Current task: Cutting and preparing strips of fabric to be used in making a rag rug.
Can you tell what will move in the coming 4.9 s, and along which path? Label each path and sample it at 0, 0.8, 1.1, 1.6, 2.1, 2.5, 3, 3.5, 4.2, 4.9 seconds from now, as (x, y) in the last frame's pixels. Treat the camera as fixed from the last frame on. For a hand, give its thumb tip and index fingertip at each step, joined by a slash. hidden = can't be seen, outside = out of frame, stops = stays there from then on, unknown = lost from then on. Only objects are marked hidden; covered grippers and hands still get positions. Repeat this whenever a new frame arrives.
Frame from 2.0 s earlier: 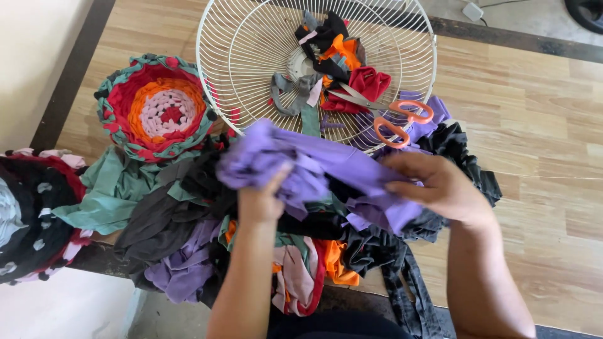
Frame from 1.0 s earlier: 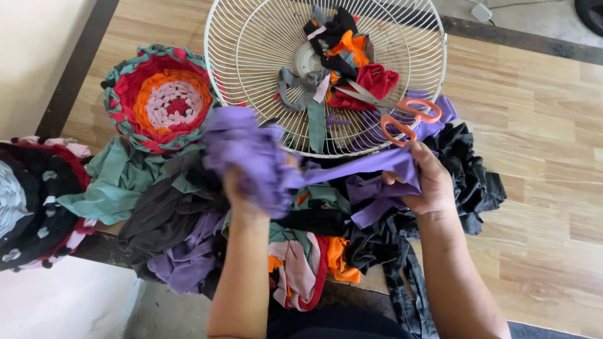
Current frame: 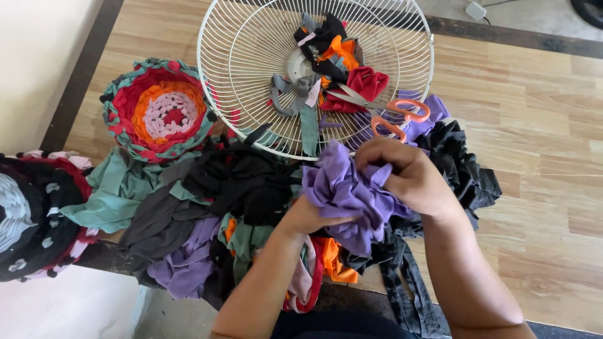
bundle of purple fabric strips: (349, 196) (319, 147) (338, 187) (368, 169) (331, 110) (295, 109) stops
long purple fabric strip: (395, 158) (395, 158) (395, 158) (395, 158) (395, 158) (396, 171) (379, 185) (363, 201) (372, 187) (366, 202)
left hand: (351, 219)/(351, 176) (330, 159)/(327, 145) (357, 200)/(350, 169) (385, 207)/(354, 150) (339, 134)/(338, 106) (324, 143)/(323, 111) (364, 226)/(375, 196) (359, 240)/(358, 194) (353, 186)/(357, 179) (336, 202)/(332, 191)
right hand: (371, 175)/(362, 167) (382, 165)/(374, 159) (327, 199)/(343, 163) (388, 137)/(388, 132) (378, 171)/(371, 147) (407, 174)/(407, 157) (377, 217)/(375, 209) (413, 149)/(417, 146) (345, 227)/(351, 218) (397, 209)/(405, 205)

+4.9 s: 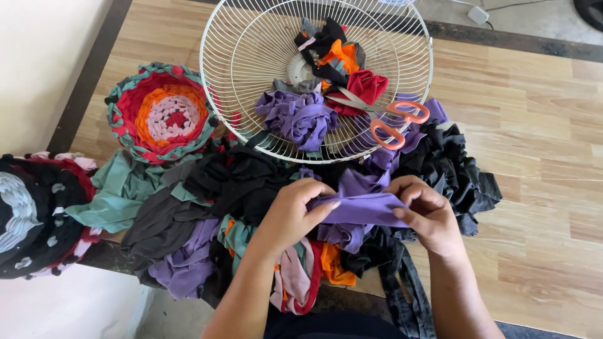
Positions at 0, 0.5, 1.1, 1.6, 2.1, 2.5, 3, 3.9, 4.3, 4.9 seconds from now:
long purple fabric strip: (363, 207) (350, 205) (367, 211) (362, 214) (369, 222) (366, 213) (382, 215) (368, 210) (377, 219) (375, 230)
left hand: (336, 206)/(332, 195) (311, 193)/(308, 190) (339, 225)/(335, 204) (354, 205)/(359, 193) (359, 241)/(367, 236) (362, 213)/(375, 205) (372, 234)/(370, 227) (331, 221)/(342, 222) (382, 220)/(376, 207) (378, 233)/(372, 229)
right hand: (396, 214)/(405, 210) (398, 211)/(395, 208) (428, 203)/(431, 181) (380, 234)/(373, 193) (400, 214)/(390, 200) (405, 202)/(401, 201) (437, 194)/(422, 187) (439, 174)/(428, 165) (399, 207)/(399, 195) (398, 214)/(401, 209)

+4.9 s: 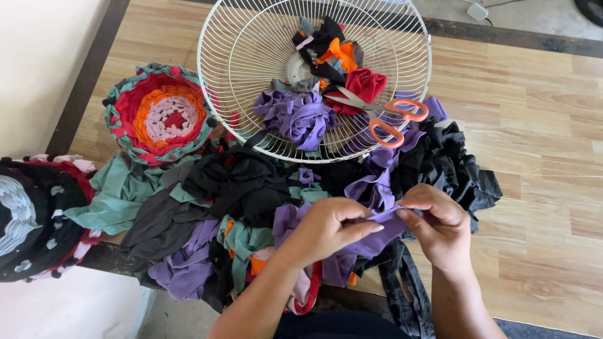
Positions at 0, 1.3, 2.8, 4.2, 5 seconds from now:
long purple fabric strip: (372, 231) (344, 215) (329, 226) stops
orange-handled scissors: (376, 110) (371, 155) (364, 210) (365, 216) (363, 222)
left hand: (377, 233)/(370, 229) (342, 181)/(349, 180) (311, 195)/(316, 184) (311, 197)/(314, 191) (317, 209)/(318, 180)
right hand: (397, 214)/(399, 209) (385, 208)/(391, 199) (383, 241)/(375, 199) (383, 239)/(373, 208) (383, 242)/(374, 214)

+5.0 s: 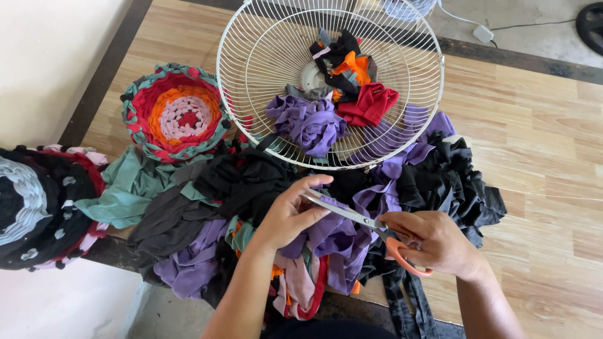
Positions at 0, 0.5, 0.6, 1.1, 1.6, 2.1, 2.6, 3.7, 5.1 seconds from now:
long purple fabric strip: (339, 231) (327, 226) (321, 223) (311, 214) (361, 218) (368, 215) (366, 215) (378, 195) (376, 191)
orange-handled scissors: (375, 224) (385, 216) (398, 192) (423, 167) (411, 141) stops
left hand: (327, 211)/(330, 182) (313, 195)/(317, 181) (301, 186)/(305, 169) (289, 167)/(290, 147) (358, 195)/(366, 190) (348, 194)/(344, 172) (396, 180)/(402, 168) (392, 156)/(384, 135) (391, 164)/(388, 157)
right hand: (390, 247)/(383, 219) (392, 238)/(384, 210) (406, 220)/(405, 190) (427, 194)/(440, 171) (397, 216)/(402, 190) (394, 187)/(390, 177) (413, 173)/(417, 161) (402, 153)/(399, 143) (422, 139)/(414, 139)

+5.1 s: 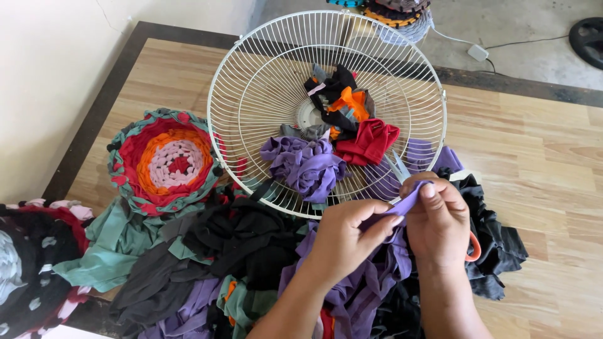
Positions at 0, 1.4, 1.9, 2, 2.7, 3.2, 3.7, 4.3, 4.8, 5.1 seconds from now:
long purple fabric strip: (382, 250) (366, 252) (367, 251) (366, 254) (366, 252) (367, 249) (370, 255) (367, 258) (365, 255) (362, 255)
left hand: (397, 221)/(392, 212) (377, 216)/(375, 202) (371, 212)/(370, 204) (373, 214)/(372, 205) (371, 214)/(371, 203) (368, 206)/(362, 197) (372, 198)/(372, 187) (371, 196)/(368, 184) (374, 202)/(373, 192) (376, 205)/(376, 196)
right hand: (429, 190)/(420, 189) (389, 214)/(391, 204) (383, 219)/(385, 206) (381, 220)/(384, 209) (385, 217)/(386, 206) (382, 209)/(384, 197) (383, 201)/(389, 191) (382, 199)/(384, 187) (384, 206)/(380, 195) (383, 208)/(380, 200)

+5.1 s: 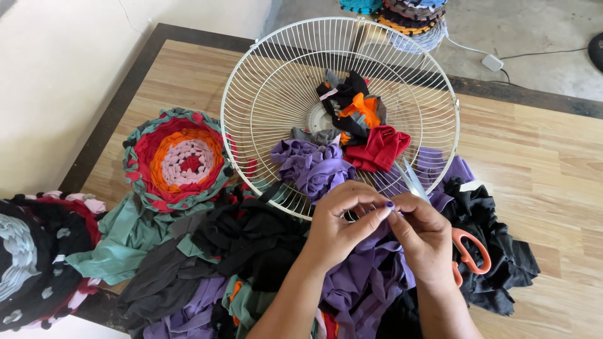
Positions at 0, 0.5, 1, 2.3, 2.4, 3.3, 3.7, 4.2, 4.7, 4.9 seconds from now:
long purple fabric strip: (369, 262) (367, 250) (362, 249) (366, 257) (352, 239) (366, 234) (375, 243) (375, 239) (382, 244) (384, 248)
orange-handled scissors: (427, 202) (427, 202) (427, 211) (439, 206) stops
left hand: (385, 212)/(385, 203) (369, 197)/(370, 191) (370, 195)/(371, 191) (374, 246)/(378, 235) (337, 225)/(343, 218) (363, 210)/(365, 206) (381, 224)/(380, 215) (368, 205)/(375, 202) (392, 230)/(390, 205) (386, 224)/(390, 211)
right hand: (391, 215)/(389, 207) (381, 223)/(378, 211) (420, 221)/(432, 193) (385, 253)/(385, 213) (376, 251)/(371, 221) (394, 229)/(384, 200) (410, 213)/(404, 199) (397, 212)/(406, 210) (408, 214)/(403, 201) (409, 217)/(409, 218)

